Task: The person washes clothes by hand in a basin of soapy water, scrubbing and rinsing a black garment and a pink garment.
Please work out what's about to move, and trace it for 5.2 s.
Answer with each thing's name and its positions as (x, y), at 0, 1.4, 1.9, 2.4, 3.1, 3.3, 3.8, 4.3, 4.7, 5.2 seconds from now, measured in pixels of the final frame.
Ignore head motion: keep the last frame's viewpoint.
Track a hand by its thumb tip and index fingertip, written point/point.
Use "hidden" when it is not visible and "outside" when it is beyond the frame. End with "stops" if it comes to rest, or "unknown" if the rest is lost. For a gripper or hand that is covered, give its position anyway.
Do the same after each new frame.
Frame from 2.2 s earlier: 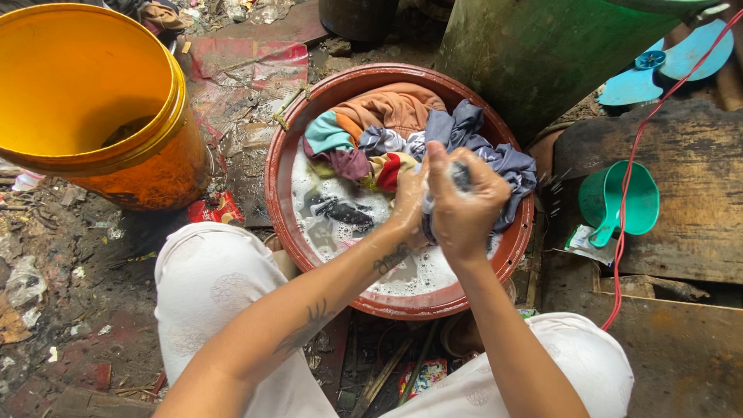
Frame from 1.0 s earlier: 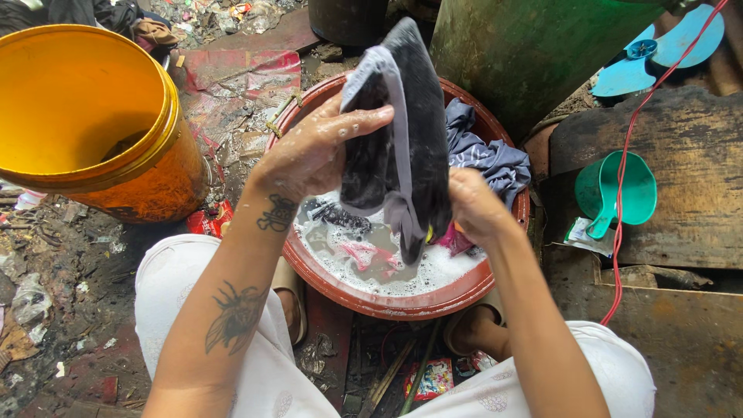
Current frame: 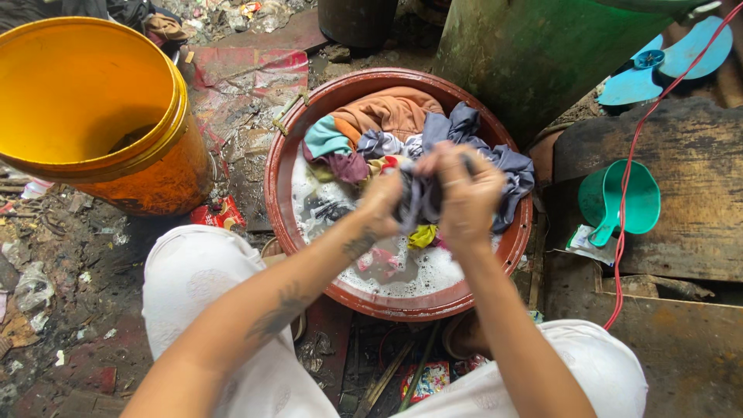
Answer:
black garment with lavender trim: (420, 195) (437, 201) (435, 194) (435, 211) (407, 198) (440, 208) (379, 213) (398, 224) (392, 225) (432, 202)
left hand: (412, 165)/(418, 171) (437, 164)/(448, 183) (432, 161)/(446, 175) (372, 49)/(376, 84) (451, 129)/(450, 141) (449, 191)/(450, 196) (461, 158)/(458, 181) (413, 139)/(418, 173) (429, 142)/(415, 185) (432, 156)/(444, 182)
right hand: (442, 146)/(435, 167) (438, 139)/(442, 175) (445, 137)/(444, 182) (466, 152)/(462, 172) (543, 102)/(534, 125) (636, 95)/(617, 120) (497, 143)/(477, 177) (419, 141)/(425, 166) (466, 115)/(456, 145) (472, 106)/(475, 154)

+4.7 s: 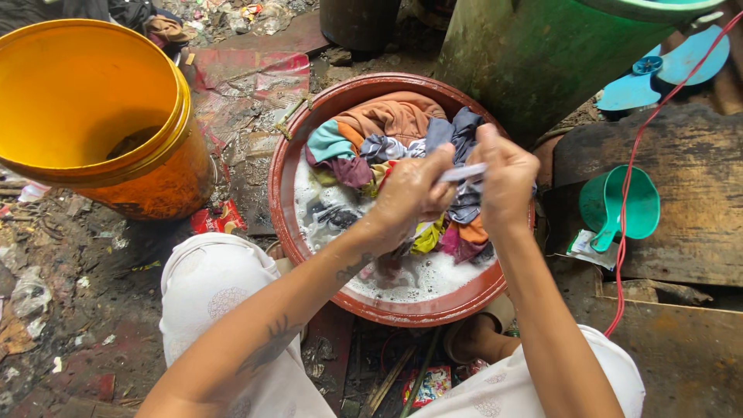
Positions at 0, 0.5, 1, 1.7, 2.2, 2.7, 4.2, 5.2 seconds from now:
black garment with lavender trim: (406, 232) (448, 210) (401, 218) (403, 220) (399, 214) (444, 178) (470, 181) (420, 152)
left hand: (447, 150)/(431, 193) (447, 163)/(458, 189) (410, 45)/(391, 111) (434, 61)/(419, 132) (460, 137)/(451, 161) (418, 126)/(421, 151) (456, 141)/(462, 164) (422, 132)/(428, 111)
right hand: (486, 123)/(474, 153) (494, 115)/(496, 164) (519, 102)/(511, 137) (489, 126)/(484, 169) (467, 145)/(457, 156) (470, 109)/(459, 154) (568, 114)/(568, 130) (497, 139)/(487, 144)

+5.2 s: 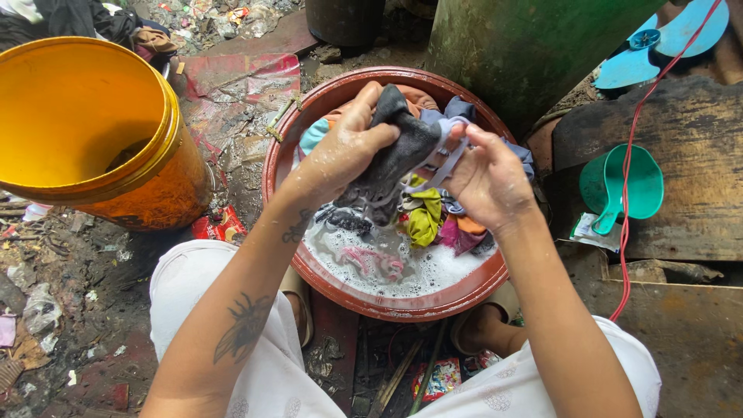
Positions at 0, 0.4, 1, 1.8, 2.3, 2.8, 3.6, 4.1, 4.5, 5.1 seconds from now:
black garment with lavender trim: (397, 151) (428, 196) (407, 207) (428, 203) (379, 202) (397, 227) (407, 179) (401, 187) (413, 180) (451, 186)
left hand: (396, 131)/(401, 110) (443, 193)/(436, 156) (427, 146)/(441, 166) (434, 144)/(444, 166) (384, 76)/(388, 116) (418, 153)/(432, 169) (369, 115)/(376, 146) (371, 100)/(374, 133) (428, 176)/(416, 152) (452, 179)/(452, 164)
right hand: (472, 131)/(462, 138) (456, 131)/(451, 135) (411, 140)/(422, 162) (461, 110)/(469, 163) (489, 88)/(479, 121) (431, 120)/(443, 164) (450, 112)/(435, 139) (452, 102)/(448, 146) (494, 81)/(487, 128) (589, 62)/(561, 126)

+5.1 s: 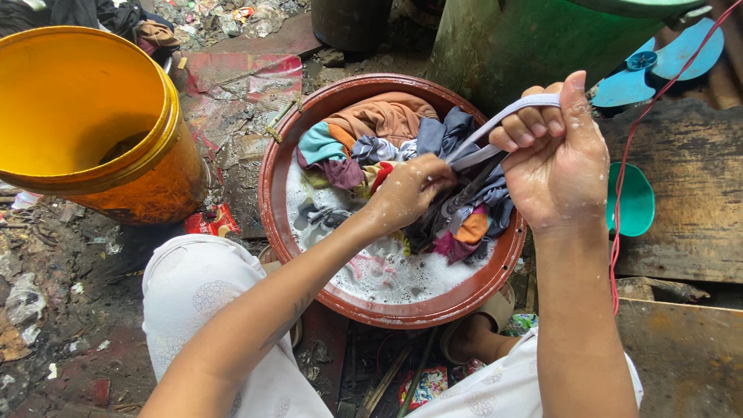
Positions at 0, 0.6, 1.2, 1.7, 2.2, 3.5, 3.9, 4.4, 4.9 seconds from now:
black garment with lavender trim: (453, 192) (415, 184) (446, 200) (395, 215) (436, 201) (438, 198) (453, 190) (411, 144) (429, 188)
left hand: (454, 185)/(455, 171) (439, 136)/(447, 148) (437, 176)/(447, 196) (430, 168)/(419, 192) (428, 169)/(437, 187) (437, 160)/(454, 184) (469, 189)/(460, 199) (354, 64)/(376, 75) (439, 171)/(450, 179)
right hand: (594, 78)/(564, 139) (468, 137)/(425, 148) (457, 112)/(453, 153) (437, 169)/(460, 179) (447, 122)/(449, 151) (445, 115)/(445, 150) (491, 109)/(494, 145) (458, 161)/(449, 160) (429, 138)/(426, 171)

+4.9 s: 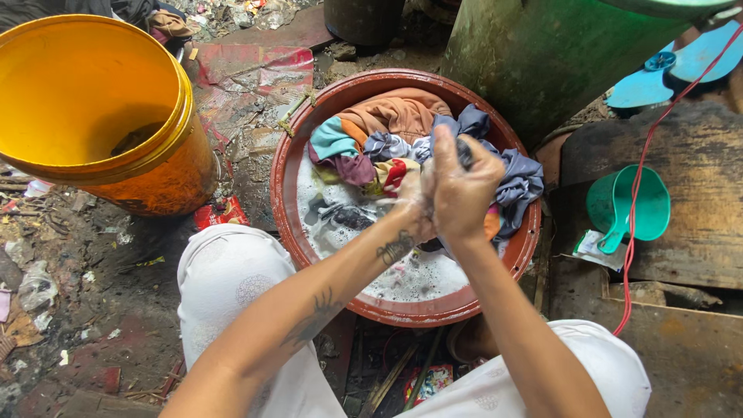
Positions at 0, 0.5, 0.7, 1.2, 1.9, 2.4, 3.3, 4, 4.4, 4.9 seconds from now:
black garment with lavender trim: (441, 186) (451, 148) (405, 124) (445, 208) (369, 229) (403, 243) (427, 151) (482, 200) (446, 174) (443, 177)
left hand: (450, 169)/(461, 178) (426, 130)/(438, 126) (371, 57)/(388, 57) (436, 181)/(447, 186) (368, 262)/(372, 250) (425, 221)/(417, 221) (412, 155)/(418, 122) (522, 216)/(508, 176) (482, 164)/(485, 155) (480, 167)/(477, 163)
right hand: (446, 135)/(441, 169) (497, 130)/(473, 127) (412, 197)/(426, 149) (439, 136)/(436, 159) (405, 287)/(401, 258) (386, 258)/(400, 222) (483, 176)/(451, 167) (479, 156)/(453, 153) (451, 192)/(421, 159) (401, 223)/(412, 194)

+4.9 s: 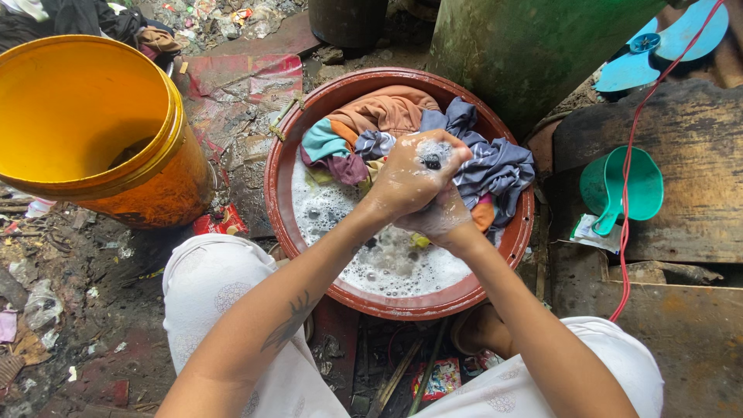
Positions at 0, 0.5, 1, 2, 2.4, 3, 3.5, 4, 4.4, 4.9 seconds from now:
black garment with lavender trim: (432, 168) (418, 183) (434, 216) hidden hidden hidden hidden hidden hidden hidden
pink garment: hidden hidden hidden hidden hidden hidden hidden (398, 265) (401, 256) (402, 220)
white soap bar: hidden hidden hidden hidden hidden hidden hidden (417, 235) (439, 187) (462, 185)
left hand: (466, 155)/(464, 152) (429, 158)/(434, 162) (430, 181)/(433, 198) (384, 218)/(380, 206) (381, 227)/(379, 215) (359, 226)/(367, 220) (359, 224)/(367, 218) (356, 257)/(377, 235) (392, 278)/(395, 254) (410, 195)/(404, 196)
right hand: (395, 217)/(404, 187) (396, 210)/(401, 194) (455, 199)/(444, 206) (425, 242)/(427, 241) (409, 269)/(400, 254) (408, 285)/(407, 284) (406, 283)/(404, 280) (420, 238)/(413, 232) (446, 186)/(434, 162) (440, 180)/(436, 176)

